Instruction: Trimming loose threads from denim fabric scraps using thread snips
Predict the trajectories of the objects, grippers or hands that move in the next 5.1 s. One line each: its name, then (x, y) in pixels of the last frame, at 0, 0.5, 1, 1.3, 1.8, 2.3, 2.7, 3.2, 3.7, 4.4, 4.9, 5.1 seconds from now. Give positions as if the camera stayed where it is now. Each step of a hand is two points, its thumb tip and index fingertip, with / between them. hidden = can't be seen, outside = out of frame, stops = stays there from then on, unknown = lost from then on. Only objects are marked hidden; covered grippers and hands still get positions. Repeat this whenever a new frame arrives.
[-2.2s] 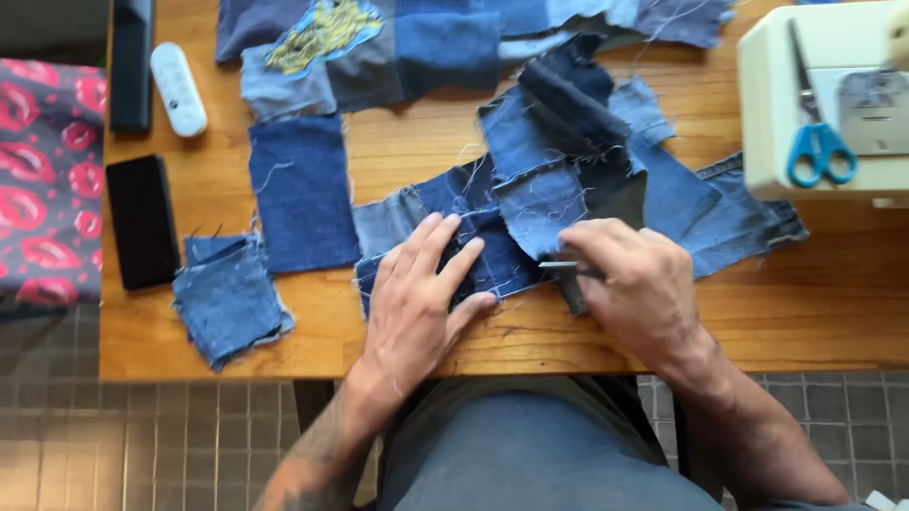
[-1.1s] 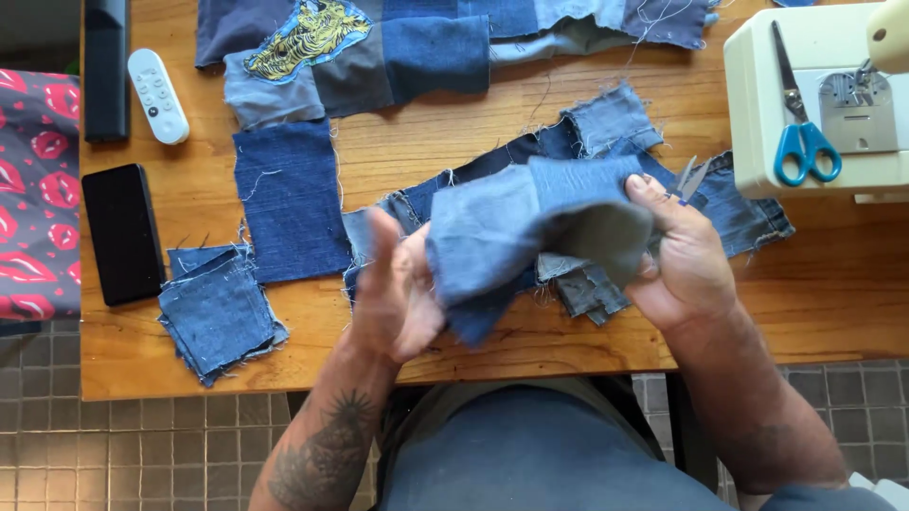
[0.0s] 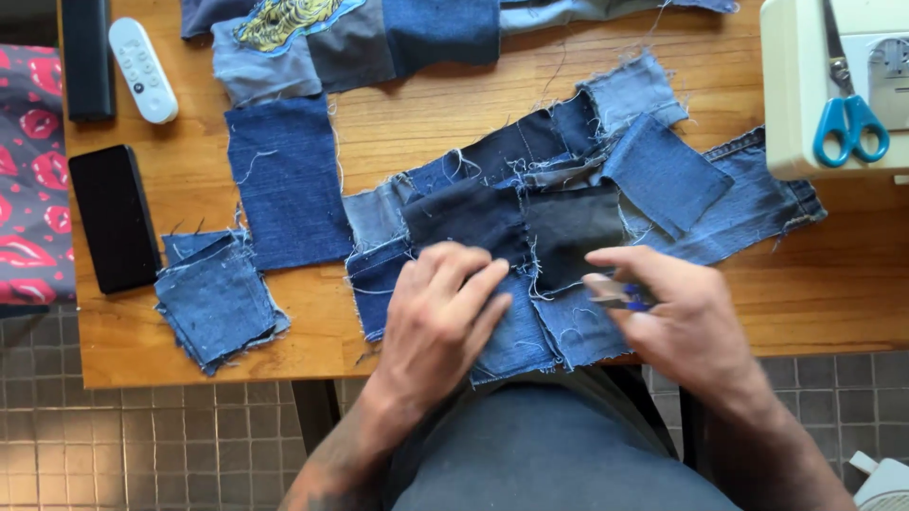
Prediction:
four-square denim patchwork piece: (525, 273) (526, 282) (532, 282) (511, 247) (521, 258) (517, 244) (506, 213) (583, 318) (584, 312) (533, 240) (514, 225) (512, 229)
blue-handled thread snips: (622, 294) (580, 265) (591, 271) (598, 275) (592, 282) (588, 279) (595, 308) (635, 255) (601, 219) (529, 167) (498, 193) (503, 195)
left hand: (507, 291)/(499, 263) (505, 223)/(508, 227) (479, 351)/(490, 335) (492, 315)/(515, 292) (533, 357)/(519, 361) (529, 313)/(524, 314) (534, 317)/(553, 281) (532, 331)/(509, 323) (525, 355)/(535, 321) (498, 223)/(518, 156) stops
right hand: (591, 291)/(592, 255) (604, 265)/(543, 199) (597, 313)/(597, 305) (585, 266)/(559, 253) (552, 271)/(536, 267) (590, 304)/(585, 245) (541, 359)/(567, 270) (604, 286)/(613, 300) (553, 245)/(561, 245) (547, 178)/(537, 142) (517, 205)/(509, 184) (522, 201)/(511, 185)

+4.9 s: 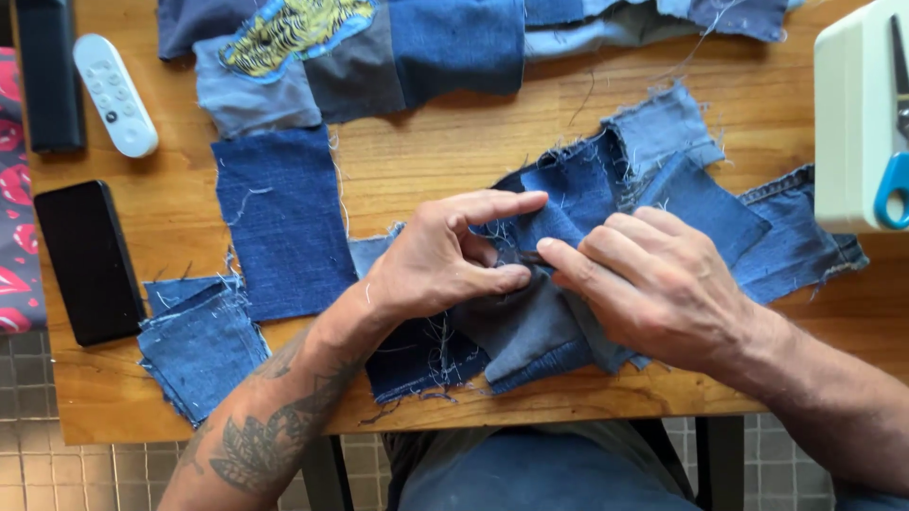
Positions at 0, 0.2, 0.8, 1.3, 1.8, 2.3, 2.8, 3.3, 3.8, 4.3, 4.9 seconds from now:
right hand: (557, 274)/(549, 249) (562, 269)/(549, 249) (560, 275)/(546, 253) (560, 278)/(547, 259) (557, 275)/(549, 258) (564, 278)/(551, 261) (563, 279)/(550, 262) (566, 276)/(546, 258) (579, 269)/(558, 254) (568, 268)/(553, 258) (563, 272)/(548, 260)

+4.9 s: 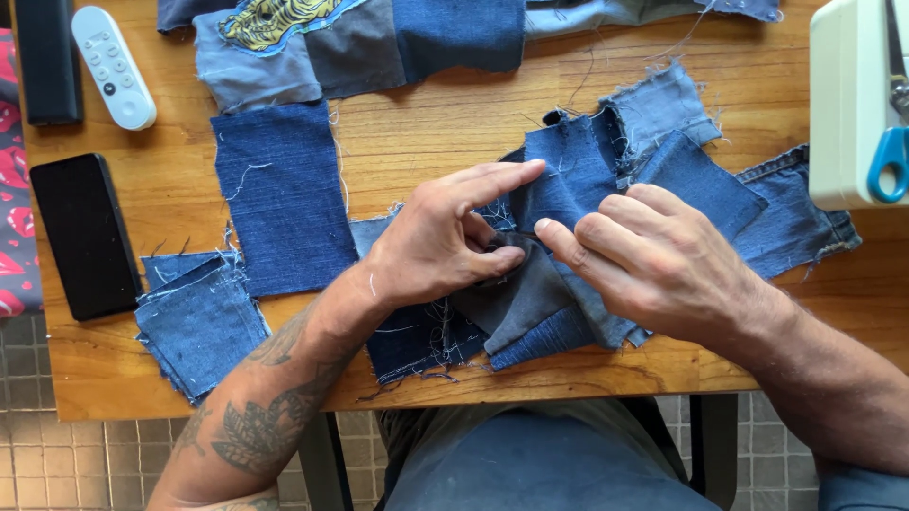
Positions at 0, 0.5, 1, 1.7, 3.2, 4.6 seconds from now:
four-square denim patchwork piece: (547, 253) (549, 254) (547, 255) (545, 254) (586, 176) (541, 246)
blue-handled thread snips: (533, 236) (533, 234) (532, 238) (529, 238) (556, 270) (610, 238)
left hand: (514, 253)/(543, 166) (518, 258)/(544, 169) (514, 257)/(542, 166) (513, 255)/(543, 167) (515, 201)/(553, 175) (506, 261)/(536, 197)
right hand: (560, 238)/(545, 227) (556, 237)/(545, 223) (557, 238)/(545, 226) (553, 238)/(541, 227) (542, 242)/(564, 227) (609, 229)/(604, 229)

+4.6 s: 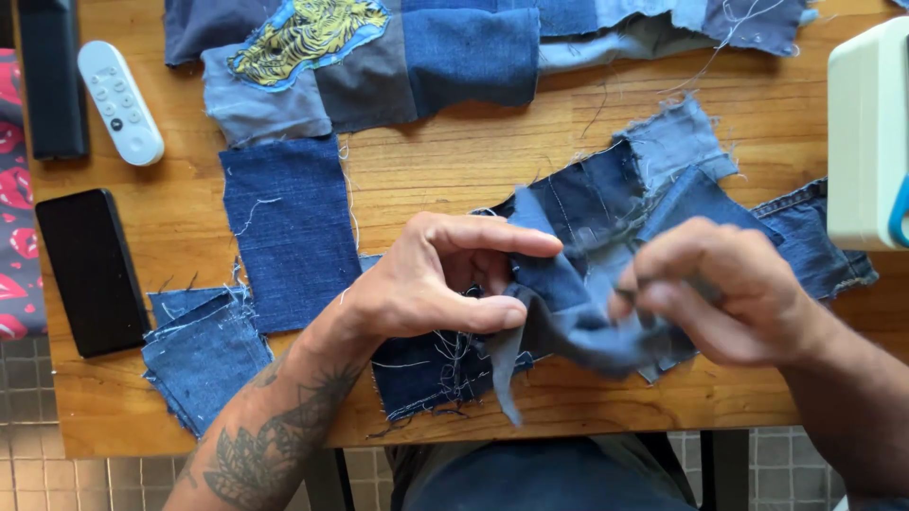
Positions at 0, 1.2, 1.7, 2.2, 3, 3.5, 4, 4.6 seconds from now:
four-square denim patchwork piece: (561, 301) (547, 315) (554, 319) stops
blue-handled thread snips: (632, 295) (551, 285) (561, 286) (555, 294) (552, 295) (543, 299) (556, 296) (559, 298)
left hand: (526, 316)/(555, 249) (538, 328)/(559, 257) (534, 335)/(562, 252) (535, 338)/(564, 254) (532, 344)/(565, 249) (532, 347)/(565, 249) stops
right hand: (631, 287)/(625, 285) (579, 291)/(555, 268) (594, 284)/(561, 265) (594, 302)/(563, 275) (583, 296)/(564, 274) (571, 301)/(554, 277) (593, 294)/(571, 274) (597, 292)/(575, 275)

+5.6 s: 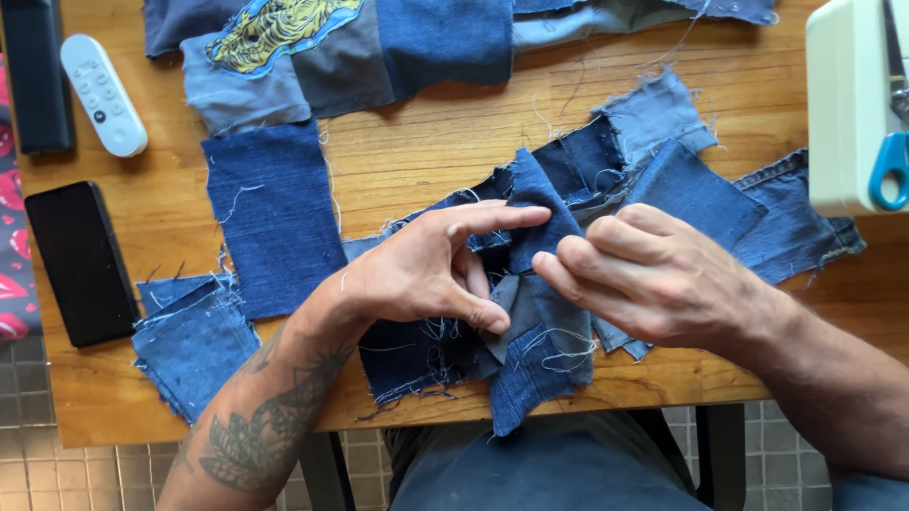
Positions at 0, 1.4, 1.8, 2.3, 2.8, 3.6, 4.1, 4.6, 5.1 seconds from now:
four-square denim patchwork piece: (537, 295) (538, 293) (551, 272) (561, 260) (550, 266) (539, 244) (540, 248) stops
blue-handled thread snips: (537, 274) (546, 263) (637, 216) (648, 232) (628, 216) (554, 214) (547, 224) stops
left hand: (507, 328)/(547, 215) (506, 335)/(547, 199) (510, 325)/(546, 197) (529, 265)/(520, 259) (522, 281)/(489, 278) (521, 276)/(486, 264) (520, 284)/(490, 269) stops
right hand: (562, 264)/(544, 251) (568, 265)/(560, 239) (566, 231)/(594, 248) (591, 210)/(638, 248) (573, 206)/(595, 205) (569, 216)/(559, 195) (580, 211)/(549, 202) stops

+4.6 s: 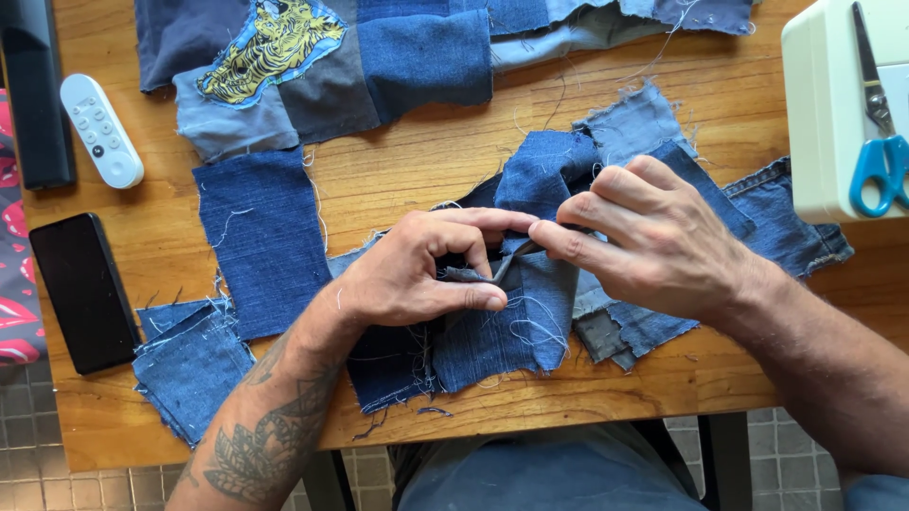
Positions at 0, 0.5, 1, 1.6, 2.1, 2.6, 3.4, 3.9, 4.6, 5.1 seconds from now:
blue-handled thread snips: (531, 247) (529, 248) (529, 253) (532, 254) (535, 257) (535, 262) (535, 269) stops
left hand: (504, 302)/(474, 288) (504, 305)/(474, 290) (502, 312)/(477, 297) (500, 324)/(486, 310) (498, 330)/(485, 315) (495, 336)/(480, 321) (491, 337)/(478, 322) (488, 341)/(477, 324) (486, 341)/(472, 324) (483, 334)/(470, 320)
right hand: (557, 229)/(534, 226) (555, 225)/(533, 226) (555, 229)/(535, 232) (551, 236)/(535, 235) (556, 235)/(540, 240) (562, 234)/(542, 245) stops

